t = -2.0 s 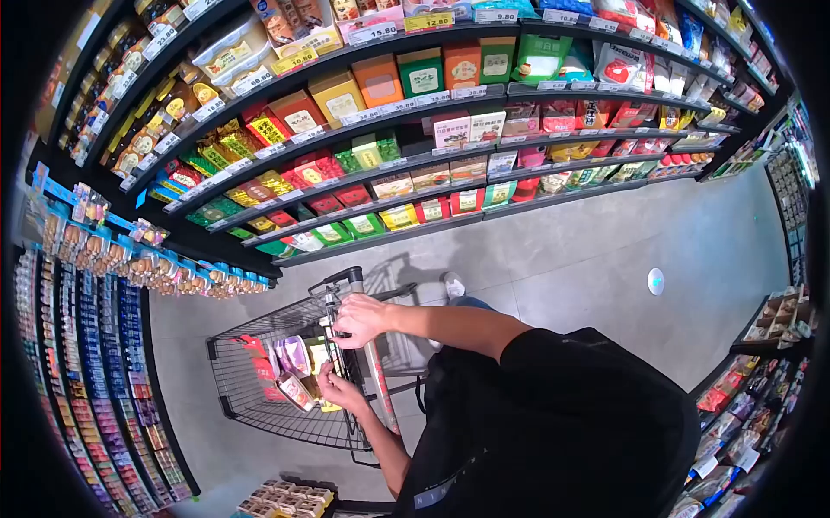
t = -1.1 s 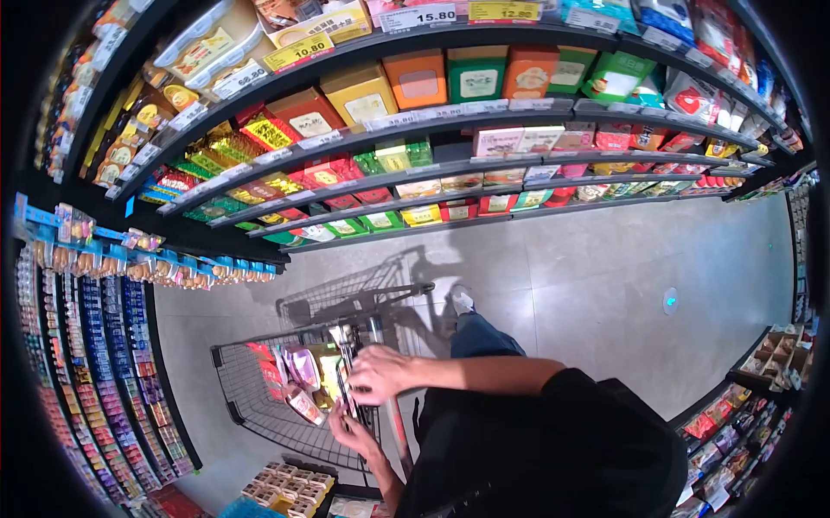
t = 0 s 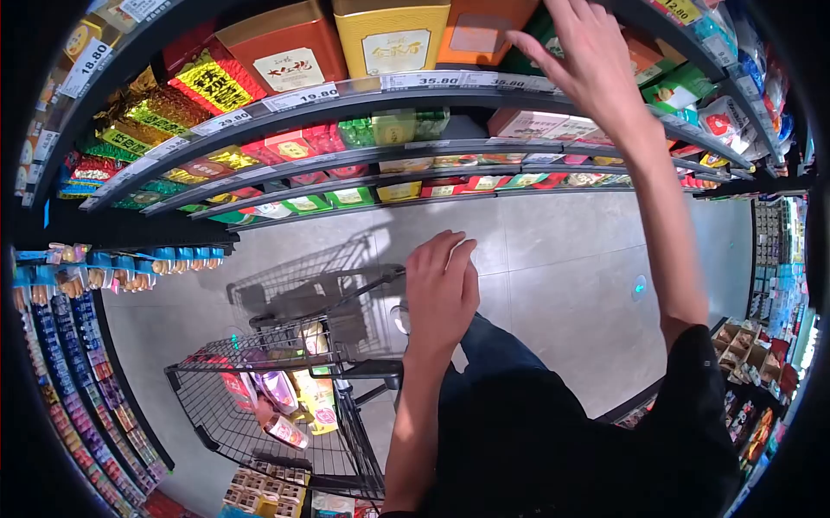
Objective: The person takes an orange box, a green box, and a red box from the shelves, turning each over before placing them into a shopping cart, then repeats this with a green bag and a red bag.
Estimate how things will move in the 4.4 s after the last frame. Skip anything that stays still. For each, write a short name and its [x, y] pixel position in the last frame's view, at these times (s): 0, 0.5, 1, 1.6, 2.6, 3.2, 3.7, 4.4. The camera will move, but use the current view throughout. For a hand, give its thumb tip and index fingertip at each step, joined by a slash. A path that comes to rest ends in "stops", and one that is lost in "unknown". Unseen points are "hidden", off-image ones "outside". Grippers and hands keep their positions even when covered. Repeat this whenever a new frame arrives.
orange tea tin: [482, 31] [479, 33] [493, 41] [525, 71] [572, 268] [523, 294] [527, 295] [504, 306]
left hand: [467, 266]/[472, 244] [458, 277]/[459, 261] [458, 280]/[460, 264] [460, 280]/[461, 263] [560, 339]/[526, 231] [540, 355]/[514, 294] [541, 346]/[520, 298] [526, 356]/[499, 307]
right hand: [527, 38]/[552, 5] [500, 7]/outside [525, 53]/outside [563, 105]/[585, 53] [612, 325]/[641, 224] [591, 331]/[594, 230] [598, 323]/[591, 237] [573, 326]/[565, 241]

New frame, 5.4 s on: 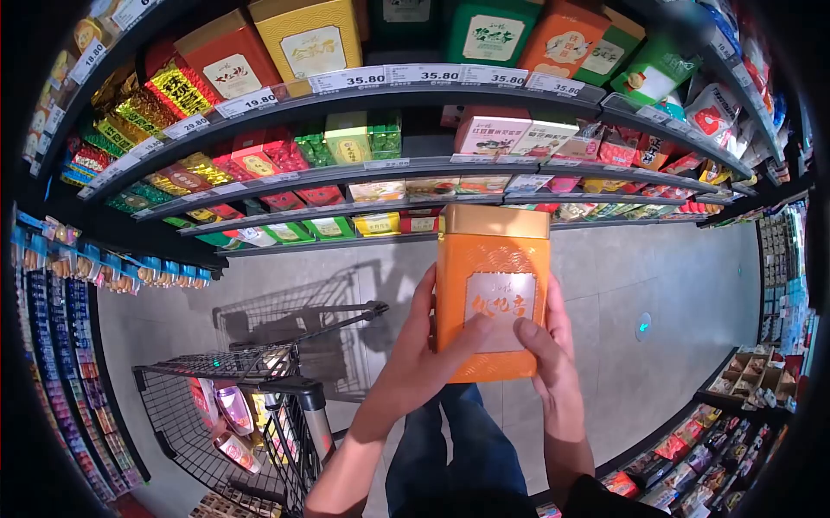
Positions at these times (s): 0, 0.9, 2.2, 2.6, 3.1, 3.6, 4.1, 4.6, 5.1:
orange tea tin: [492, 293] [476, 279] [233, 415] [189, 402] [208, 379] [189, 406] [193, 395] stops
left hand: [484, 320]/[440, 267] [455, 314]/[409, 266] [222, 476]/[197, 452] [283, 506]/[272, 500] [284, 502]/[272, 495] [288, 499]/[282, 491] [288, 495]/[288, 489] [282, 437]/[269, 413] [467, 18]/outside
right hand: [516, 325]/[534, 257] [491, 312]/[503, 251] [191, 483]/[150, 420] [170, 431]/[171, 397] [194, 394]/[202, 378] [198, 423]/[177, 410] [377, 437]/[364, 422] [477, 396]/[466, 382] [597, 351]/[592, 337]

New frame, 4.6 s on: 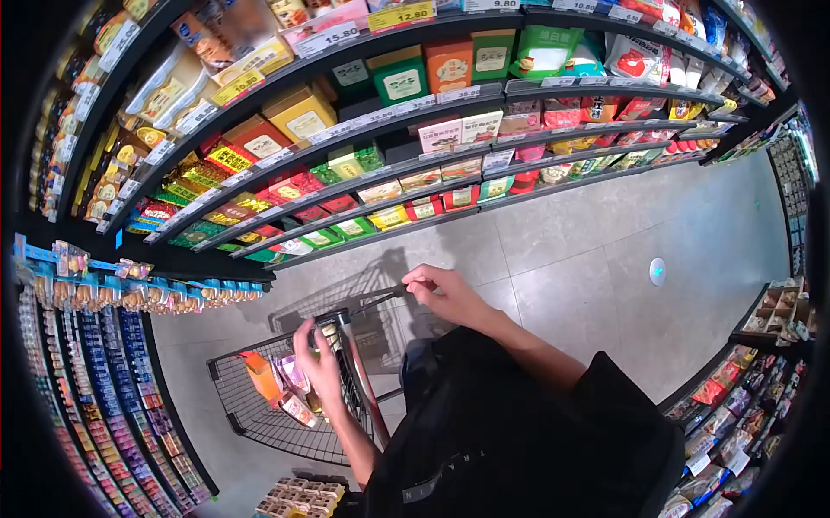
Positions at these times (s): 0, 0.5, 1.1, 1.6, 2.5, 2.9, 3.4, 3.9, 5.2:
green tea tin: [399, 76] [399, 76] [399, 78] [372, 87] [402, 110] [402, 189] [437, 248] [428, 245] [422, 248]
left hand: [319, 332]/[312, 321] [375, 88]/[356, 69] [394, 76]/[376, 72] [371, 95]/[343, 86] [391, 134]/[375, 98] [412, 216]/[370, 170] [419, 258]/[392, 231] [416, 277]/[387, 247] [410, 280]/[385, 250]
right hand: [414, 287]/[408, 280] [512, 265]/[508, 256] [524, 244]/[520, 239] [509, 251]/[505, 246] [495, 261]/[492, 257] [474, 248]/[477, 214] [450, 262]/[447, 232] [445, 250]/[438, 235] [442, 251]/[434, 234]

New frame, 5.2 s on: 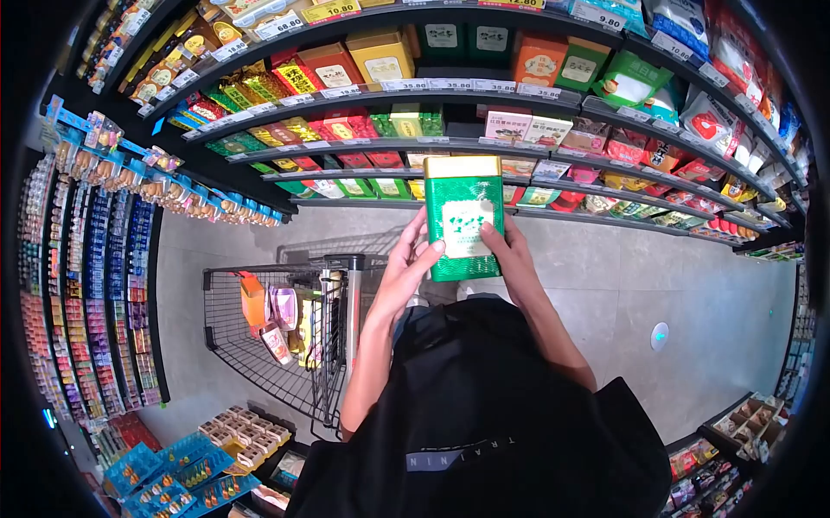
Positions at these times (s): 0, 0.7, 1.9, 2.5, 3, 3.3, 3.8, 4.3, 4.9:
green tea tin: [464, 218] [458, 224] [316, 284] [255, 339] [221, 327] [241, 330] [249, 330] [222, 315] [222, 315]
black wire shopping cart: [285, 330] [285, 330] [285, 330] [285, 330] [285, 330] [285, 330] [285, 330] [280, 329] [268, 323]
left hand: [443, 243]/[426, 208] [435, 250]/[419, 216] [315, 321]/[294, 279] [260, 372]/[259, 357] [310, 386]/[304, 378] [316, 390]/[309, 381] [312, 385]/[307, 375] [304, 370]/[301, 360] [289, 364]/[294, 360]
right hand: [483, 226]/[478, 209] [475, 230]/[472, 213] [343, 277]/[350, 230] [229, 339]/[237, 318] [207, 326]/[216, 326] [233, 340]/[249, 310] [244, 334]/[246, 310] [273, 341]/[272, 333] [304, 351]/[311, 347]

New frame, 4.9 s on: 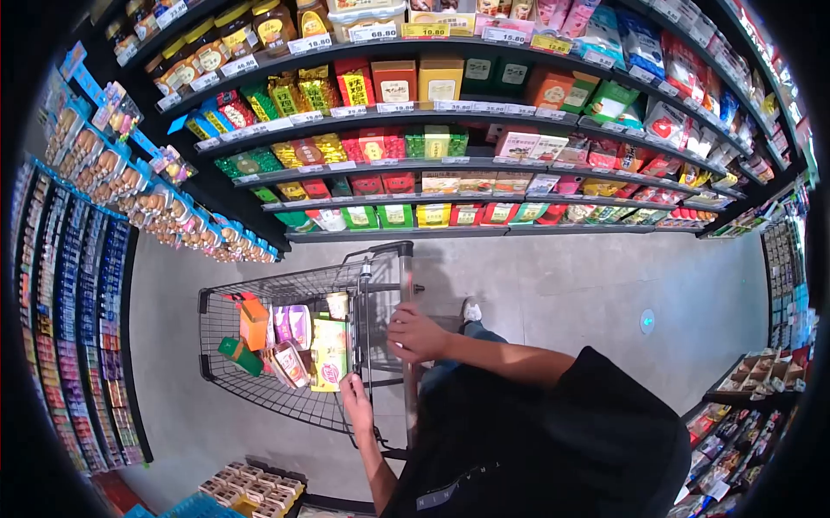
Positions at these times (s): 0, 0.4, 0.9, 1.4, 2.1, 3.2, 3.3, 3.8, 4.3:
black wire shopping cart: [309, 343] [304, 343] [282, 344] [291, 342] [284, 332] [282, 322] stops
left hand: [353, 377]/[354, 374] [336, 376]/[338, 373] [334, 369]/[313, 364] [347, 335]/[326, 319] [372, 295]/[362, 278] [429, 95]/[415, 80] [429, 96]/[415, 80] [434, 96]/[418, 80] [392, 89]/[384, 81]
right hand: [391, 346]/[396, 342] [374, 349]/[379, 348] [353, 349]/[362, 348] [364, 336]/[357, 324] [380, 310]/[370, 296] [453, 91]/[454, 70] [452, 89]/[453, 68] [451, 85]/[453, 67] [455, 83]/[460, 64]

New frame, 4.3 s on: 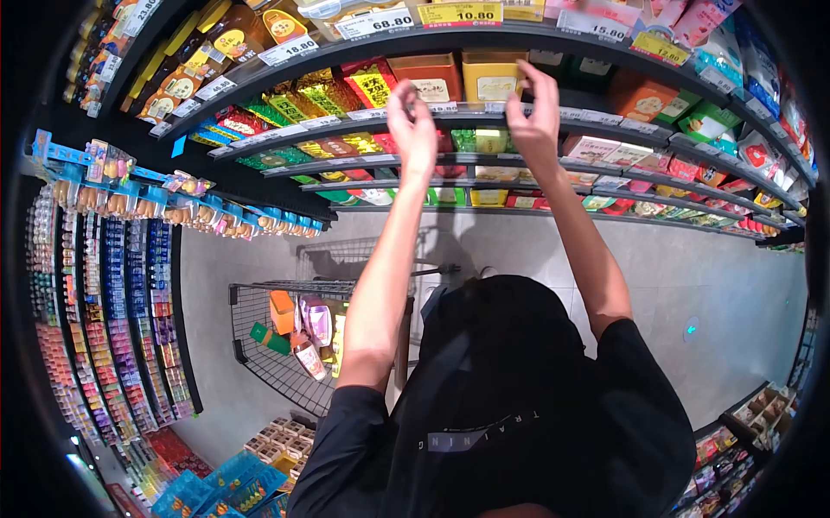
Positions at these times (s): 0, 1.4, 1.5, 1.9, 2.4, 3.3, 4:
red tea tin: [427, 79] [427, 100] [426, 99] [414, 154] [455, 214] [487, 222] [463, 238]
left hand: [421, 97]/[410, 83] [419, 126]/[392, 98] [419, 124]/[390, 99] [413, 185]/[363, 157] [441, 226]/[407, 181] [459, 228]/[445, 197] [437, 248]/[424, 215]
right hand: [516, 94]/[523, 65] [452, 120]/[469, 84] [451, 120]/[468, 82] [446, 180]/[466, 118] [470, 181]/[474, 163] [528, 207]/[512, 186] [503, 220]/[495, 200]

